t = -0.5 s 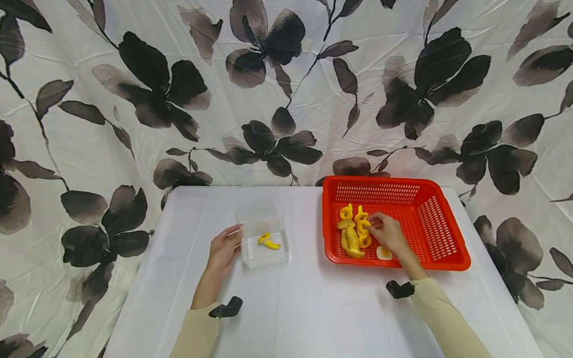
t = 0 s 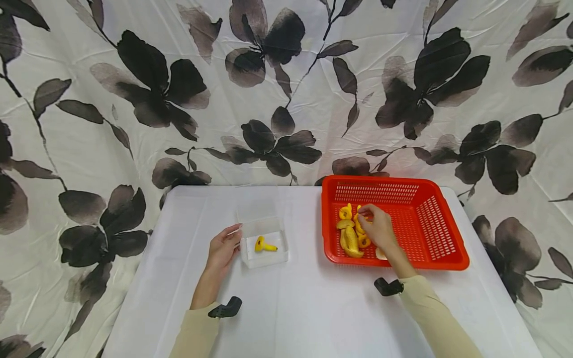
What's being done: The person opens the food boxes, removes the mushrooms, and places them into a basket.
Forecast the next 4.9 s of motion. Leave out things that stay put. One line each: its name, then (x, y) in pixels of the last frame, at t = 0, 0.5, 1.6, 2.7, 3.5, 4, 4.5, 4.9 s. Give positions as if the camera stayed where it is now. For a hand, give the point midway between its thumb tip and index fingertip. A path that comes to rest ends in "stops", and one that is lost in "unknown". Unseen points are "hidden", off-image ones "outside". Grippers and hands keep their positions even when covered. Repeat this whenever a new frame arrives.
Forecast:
yellow toy mushroom: (264, 245) (264, 245) (264, 245) (260, 245) (264, 236) (282, 224) (311, 215) (337, 217)
right hand: (349, 213) (324, 208) (262, 220) (252, 242) (257, 233) (275, 221) (305, 212) (330, 215)

